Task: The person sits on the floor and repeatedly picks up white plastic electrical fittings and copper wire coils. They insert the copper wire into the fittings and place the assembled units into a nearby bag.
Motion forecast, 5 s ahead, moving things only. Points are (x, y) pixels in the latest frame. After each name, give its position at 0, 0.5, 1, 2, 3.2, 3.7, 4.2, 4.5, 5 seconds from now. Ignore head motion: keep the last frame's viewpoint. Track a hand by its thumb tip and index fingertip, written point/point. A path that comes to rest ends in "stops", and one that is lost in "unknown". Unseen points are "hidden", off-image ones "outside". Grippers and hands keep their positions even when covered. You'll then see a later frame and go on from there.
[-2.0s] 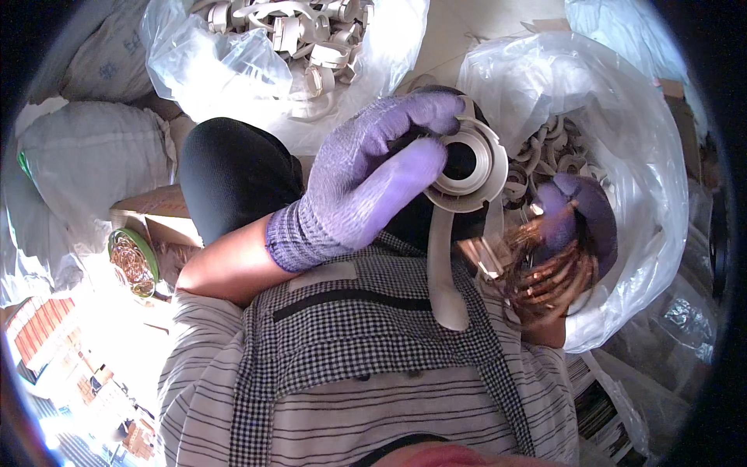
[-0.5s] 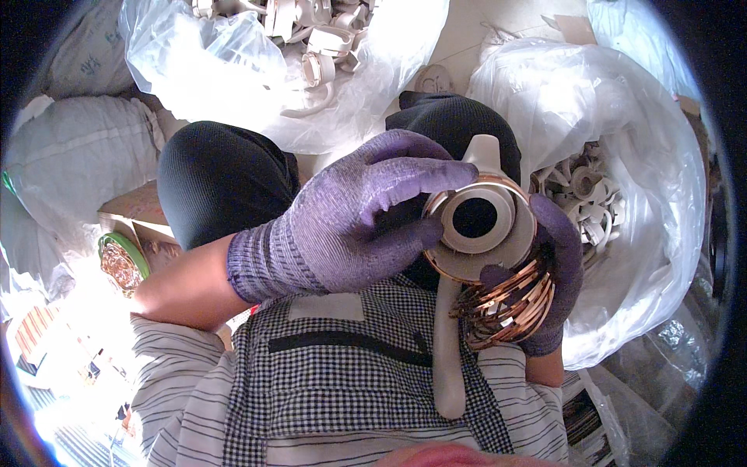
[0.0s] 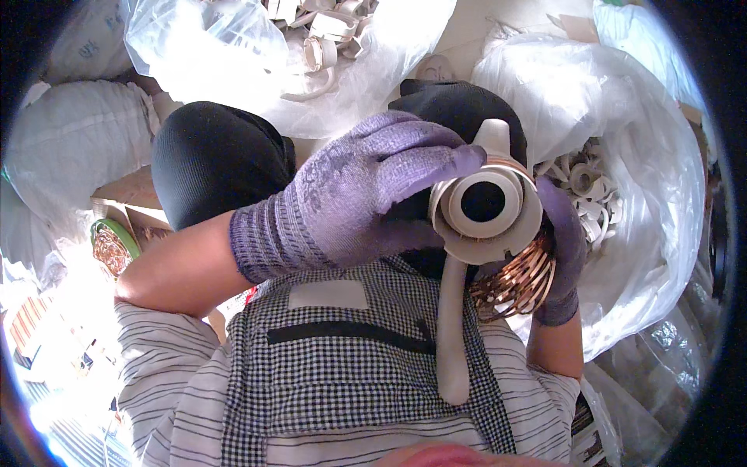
white plastic fitting with handle: (484, 210) (478, 206) (478, 179) (483, 117) hidden hidden hidden hidden hidden
white plastic fitting with handle: hidden hidden hidden hidden (548, 207) (498, 219) (522, 229) stops
bunch of copper rings: (515, 280) (515, 276) (512, 259) (526, 255) (555, 265) (583, 281) (558, 268) (550, 273) (516, 286)
copper ring: (483, 205) (480, 203) (478, 176) hidden hidden hidden hidden hidden hidden
copper ring: hidden hidden hidden hidden hidden hidden hidden (544, 228) (517, 200)
left hand: (423, 232)/(488, 159) (434, 243)/(479, 144) (448, 225)/(484, 120) (442, 168)/(427, 107) (335, 20)/(354, 5) (470, 247)/(522, 160) (476, 260)/(499, 216) (480, 265)/(486, 252) (446, 173)/(467, 173)
right hand: (510, 230)/(528, 185) (492, 228)/(524, 159) (495, 195)/(520, 122) (531, 177)/(511, 151) (548, 240)/(555, 219) (614, 194)/(593, 161) (565, 196)/(567, 162) (567, 203)/(565, 168) (556, 214)/(574, 195)

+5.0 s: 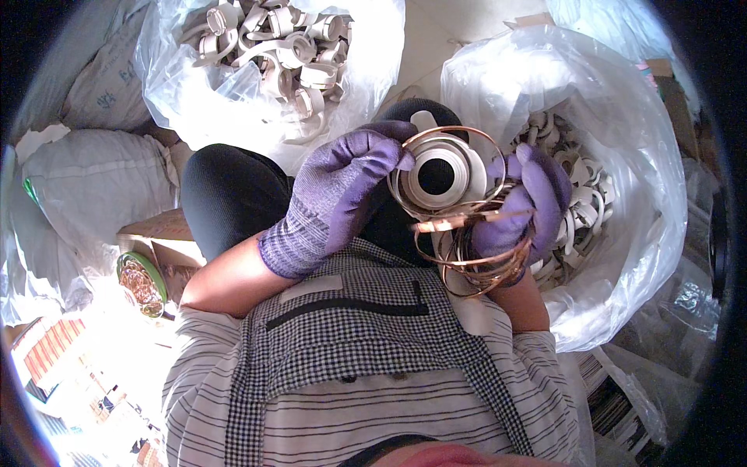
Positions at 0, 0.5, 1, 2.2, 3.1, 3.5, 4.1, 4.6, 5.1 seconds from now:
white plastic fitting with handle: (439, 180) (439, 180) (439, 180) (437, 184) (441, 190) (441, 190) (433, 194) (442, 199) (441, 200)
bunch of copper rings: (481, 248) (542, 240) (501, 253) (515, 286) (529, 259) (478, 239) (484, 239) (515, 237) (511, 235)
copper ring: (451, 169) (452, 176) (456, 180) (491, 174) (429, 219) (441, 196) (432, 192) (439, 198) (439, 199)
left hand: (388, 161)/(406, 159) (387, 159)/(407, 148) (393, 160)/(413, 145) (436, 209)/(430, 160) (409, 184)/(408, 171) (422, 177)/(410, 158) (413, 169)/(425, 146) (411, 163)/(427, 149) (409, 160)/(424, 144)
right hand: (498, 176)/(510, 156) (544, 189)/(541, 191) (493, 193)/(505, 179) (474, 228)/(467, 220) (490, 204)/(497, 173) (478, 175)/(486, 143) (466, 168)/(463, 143) (481, 172)/(475, 158) (481, 178)/(474, 156)

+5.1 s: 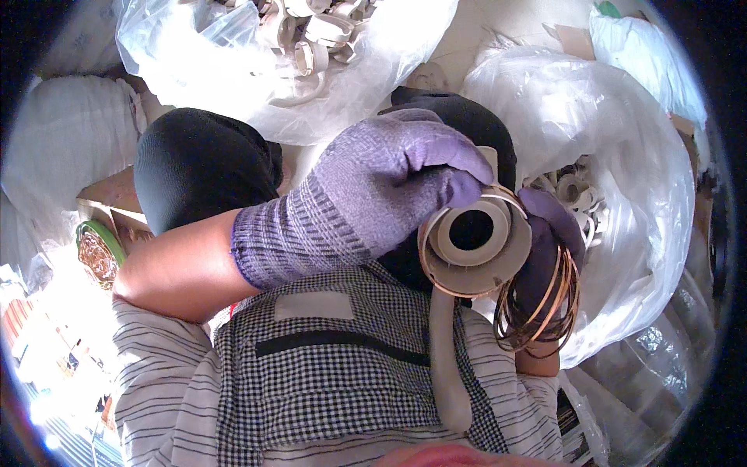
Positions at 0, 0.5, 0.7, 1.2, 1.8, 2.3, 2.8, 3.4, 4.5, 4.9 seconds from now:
white plastic fitting with handle: (473, 238) (467, 231) (469, 232) (463, 228) (454, 218) (438, 166) (315, 124) (322, 219) (548, 339) (551, 343)
bunch of copper rings: (537, 299) (523, 297) (528, 300) (516, 294) (488, 294) (491, 243) (400, 158) (358, 268) (514, 305) (515, 320)
copper ring: (474, 242) (469, 231) (470, 232) (465, 222) (454, 211) hidden hidden hidden (562, 294) (565, 297)
left hand: (455, 189)/(478, 173) (423, 281)/(487, 173) (426, 280)/(487, 176) (411, 261)/(477, 179) (415, 258)/(451, 158) (415, 125)/(440, 128) (311, 178)/(278, 118) (323, 241)/(286, 206) (423, 422)/(374, 440) (474, 388)/(462, 407)
right hand: (523, 226)/(520, 195) (471, 267)/(510, 180) (465, 288)/(515, 185) (472, 260)/(506, 193) (449, 254)/(508, 167) (468, 195)/(514, 130) (408, 62)/(372, 53) (359, 222)/(371, 187) (494, 213)/(533, 173) (523, 247)/(543, 166)

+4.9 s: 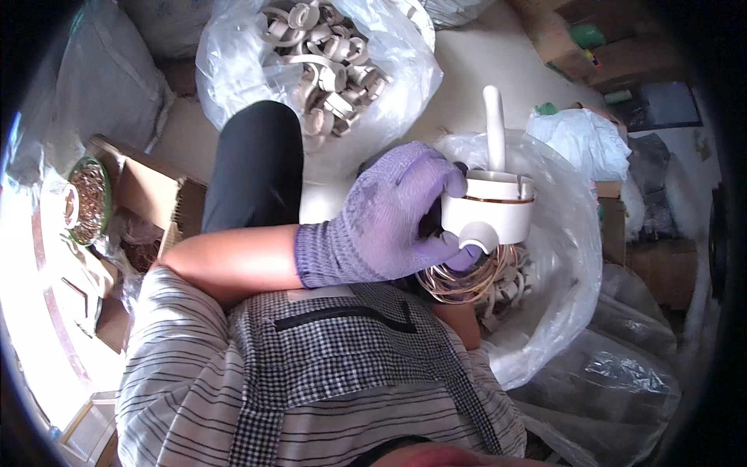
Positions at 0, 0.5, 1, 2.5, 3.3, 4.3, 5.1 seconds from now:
white plastic fitting with handle: (488, 210) (339, 95) hidden hidden hidden hidden hidden
bunch of copper rings: (467, 271) (407, 224) (455, 293) (505, 241) (451, 224) (514, 265) (493, 249)
left hand: (456, 236)/(454, 184) (319, 134)/(325, 113) (311, 49)/(314, 44) (407, 227)/(415, 213) (429, 217)/(426, 207) (418, 173)/(422, 170) (430, 190)/(423, 187)
right hand: (461, 204)/(468, 172) (411, 184)/(412, 161) (455, 278)/(460, 273) (508, 194)/(491, 179) (457, 201)/(465, 175) (529, 211)/(509, 227) (483, 199)/(481, 179)

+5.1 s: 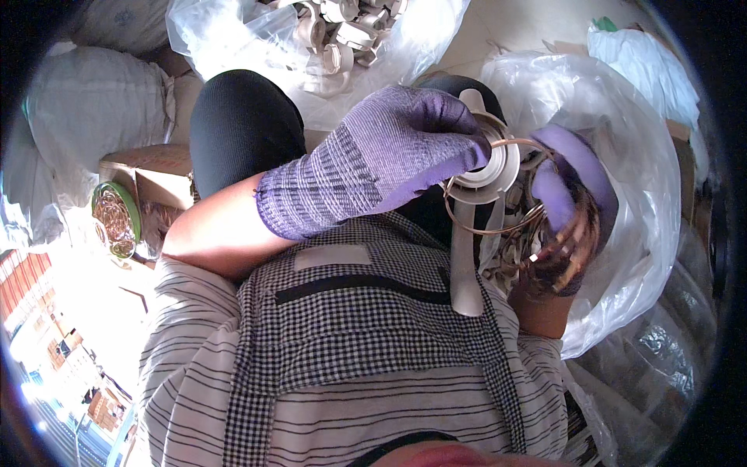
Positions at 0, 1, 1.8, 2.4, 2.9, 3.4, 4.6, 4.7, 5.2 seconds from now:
bunch of copper rings: (560, 251) (567, 272) (550, 230) (543, 242) (540, 207) (551, 251) (544, 273) (547, 281) (533, 258)
copper ring: (500, 186) (509, 195) (100, 220) (102, 228) hidden hidden hidden hidden hidden
copper ring: hidden hidden hidden hidden hidden (527, 173) (534, 203) (540, 209) (550, 210)
left hand: (474, 160)/(466, 150) (431, 207)/(465, 193) (99, 219)/(99, 218) (104, 234)/(99, 230) (415, 219)/(447, 128) (451, 149)/(471, 141) (488, 169)/(501, 168) (498, 176)/(506, 176) (510, 164)/(518, 171)
right hand: (553, 172)/(551, 140) (557, 181)/(544, 155) (564, 151)/(551, 124) (544, 159)/(541, 124) (573, 132)/(561, 89) (597, 185)/(590, 140) (552, 197)/(562, 166) (562, 209)/(587, 177) (538, 183)/(538, 149)

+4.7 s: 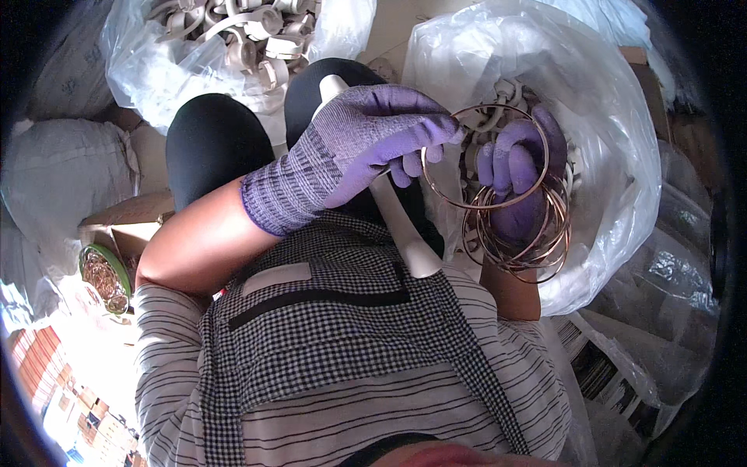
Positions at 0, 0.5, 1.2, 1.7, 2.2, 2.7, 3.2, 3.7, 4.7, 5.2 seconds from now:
white plastic fitting with handle: (364, 146) (364, 146) (399, 154) (382, 148) (382, 148) (382, 148) (382, 148) (384, 149) (410, 147) (415, 155)
bunch of copper rings: (517, 230) (496, 210) (470, 219) (423, 207) (428, 208) (426, 202) (424, 202) (435, 206) (461, 190) (467, 200)
copper ring: (484, 156) (492, 153) (386, 140) (400, 164) (384, 147) (379, 145) (377, 142) (382, 142) (402, 134) (404, 142)
left hand: (426, 136)/(440, 135) (429, 118)/(447, 125) (341, 167)/(356, 169) (376, 161)/(370, 133) (345, 128)/(347, 104) (343, 137)/(336, 104) (356, 132)/(353, 102) (341, 120)/(367, 85) (366, 108)/(376, 83) (364, 117)/(381, 83)
right hand: (512, 150)/(530, 110) (476, 131)/(469, 98) (436, 166)/(439, 135) (419, 146)/(422, 117) (412, 144)/(422, 100) (409, 147)/(417, 101) (411, 142)/(411, 107) (418, 141)/(426, 105) (422, 178)/(445, 106) (424, 186)/(443, 121)

